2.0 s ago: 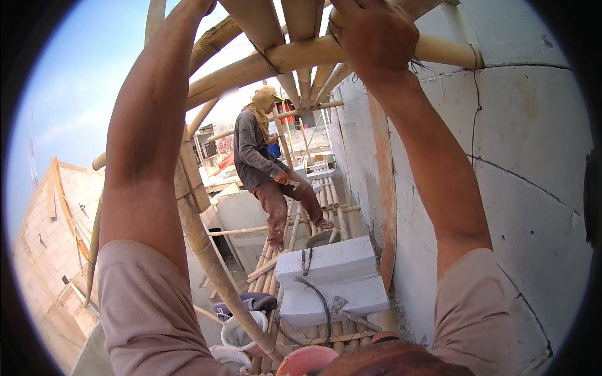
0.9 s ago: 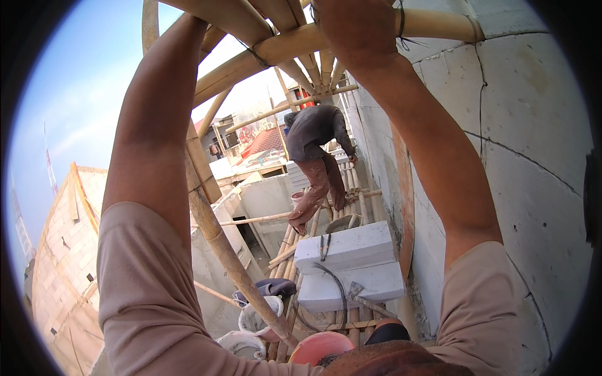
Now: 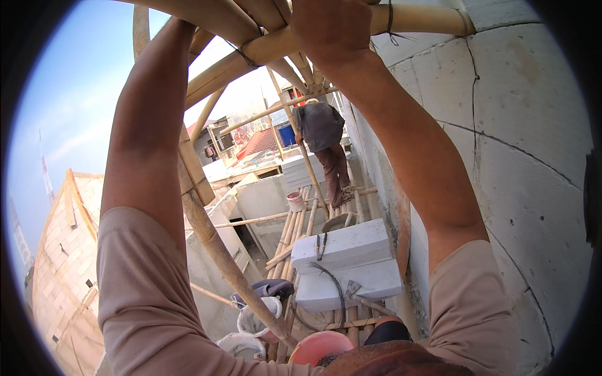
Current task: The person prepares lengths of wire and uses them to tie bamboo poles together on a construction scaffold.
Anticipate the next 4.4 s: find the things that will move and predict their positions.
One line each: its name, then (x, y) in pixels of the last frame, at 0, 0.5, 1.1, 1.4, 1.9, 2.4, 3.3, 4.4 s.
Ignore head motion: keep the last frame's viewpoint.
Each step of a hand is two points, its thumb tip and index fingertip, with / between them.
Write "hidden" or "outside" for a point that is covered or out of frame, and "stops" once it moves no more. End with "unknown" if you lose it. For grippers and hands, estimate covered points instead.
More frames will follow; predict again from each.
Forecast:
left hand: (207, 3)/(216, 5) (206, 7)/(217, 7) (165, 15)/(177, 6) (247, 94)/(242, 85) (269, 47)/(266, 46) (294, 74)/(295, 69) (285, 53)/(289, 51) (298, 70)/(291, 75)
right hand: outside outside (296, 2)/(296, 8) (299, 1)/(301, 4) (303, 3)/(306, 1) (311, 34)/(309, 28) (297, 50)/(298, 47) (289, 70)/(293, 67)

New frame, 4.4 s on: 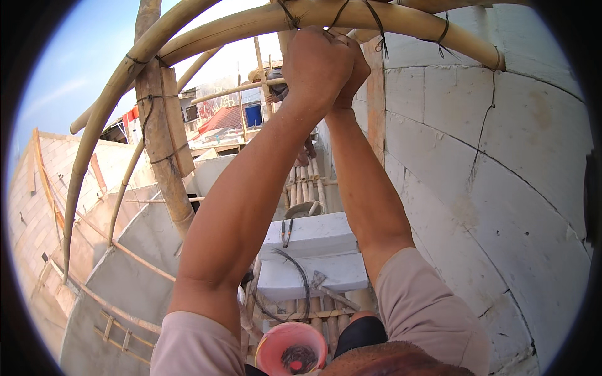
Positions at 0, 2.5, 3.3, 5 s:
black and orange pincers: (286, 233) (286, 233) (324, 236) (365, 72)
dark wire tie: (335, 22) hidden hidden (348, 27)
left hand: (335, 45)/(323, 48) (179, 205)/(155, 195) (190, 185)/(167, 179) (190, 187)/(168, 180)
right hand: (321, 43)/(326, 41) (285, 242)/(289, 247) (333, 215)/(332, 211) (365, 82)/(368, 81)

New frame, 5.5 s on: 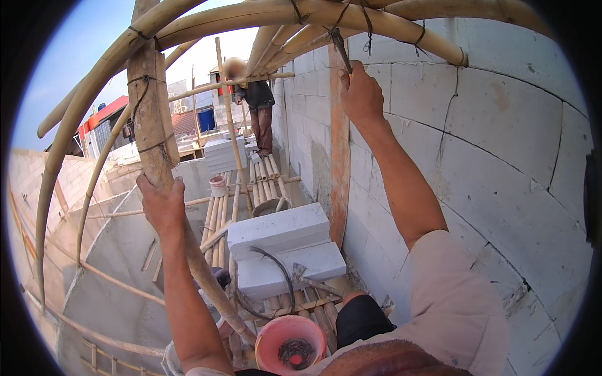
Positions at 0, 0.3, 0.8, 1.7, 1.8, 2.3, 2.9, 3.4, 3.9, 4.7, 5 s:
black and orange pincers: (345, 59) (332, 78) (333, 76) (354, 67) (360, 65) (359, 63) (348, 77) (367, 65) (346, 70) (358, 97) (390, 81)
right hand: (339, 72)/(349, 67) (334, 67)/(315, 77) (342, 77)/(331, 90) (355, 89)/(370, 74) (356, 86)/(369, 74) (354, 71)/(359, 66) (339, 96)/(352, 97) (363, 80)/(386, 76) (339, 84)/(346, 79) (360, 117)/(363, 93) (384, 100)/(399, 79)

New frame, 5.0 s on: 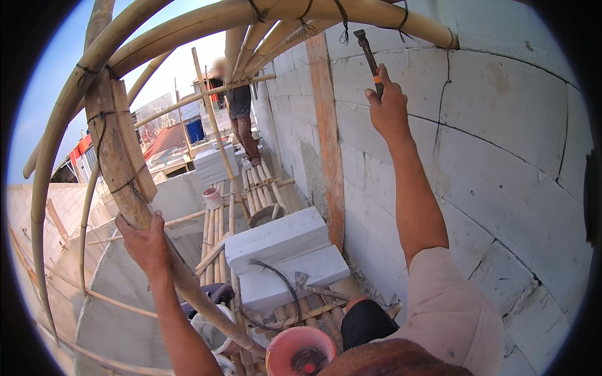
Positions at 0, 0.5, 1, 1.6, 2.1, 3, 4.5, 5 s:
black and orange pincers: (374, 72) (366, 61) (347, 77) (358, 71) (373, 65) (354, 75) (368, 72) (350, 76)
right hand: (370, 94)/(384, 69) (365, 81)/(383, 62) (337, 85)/(335, 94) (347, 90)/(361, 77) (366, 87)/(391, 74) (365, 73)/(344, 90) (371, 78)/(367, 87) (356, 85)/(324, 79)

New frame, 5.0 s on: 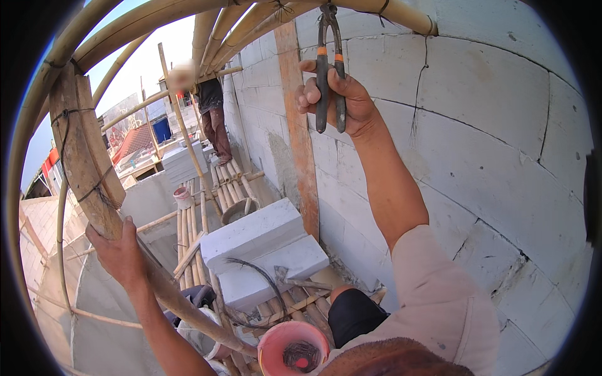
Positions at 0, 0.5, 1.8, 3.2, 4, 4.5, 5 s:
black and orange pincers: (329, 60) (350, 91) (428, 46) (379, 62) (387, 60) (407, 57) (417, 46)
right hand: (336, 69)/(301, 63) (346, 113)/(342, 93) (431, 70)/(436, 61) (371, 62)/(362, 77) (386, 62)/(372, 65) (398, 70)/(419, 62) (419, 58)/(431, 42)

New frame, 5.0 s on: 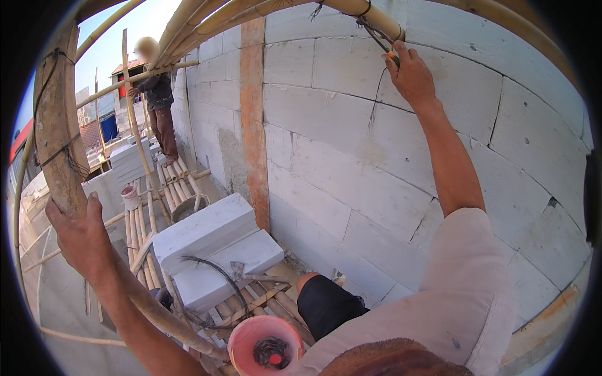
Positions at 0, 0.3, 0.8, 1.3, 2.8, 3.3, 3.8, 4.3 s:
black and orange pincers: (387, 49) (365, 57) (380, 56) (334, 53) (359, 56) (350, 58) (325, 88) (321, 223)
right hand: (388, 59)/(400, 47) (358, 69)/(362, 64) (375, 68)/(379, 64) (317, 48)/(318, 56) (348, 74)/(356, 70) (348, 70)/(333, 62) (326, 109)/(309, 97) (315, 231)/(314, 238)

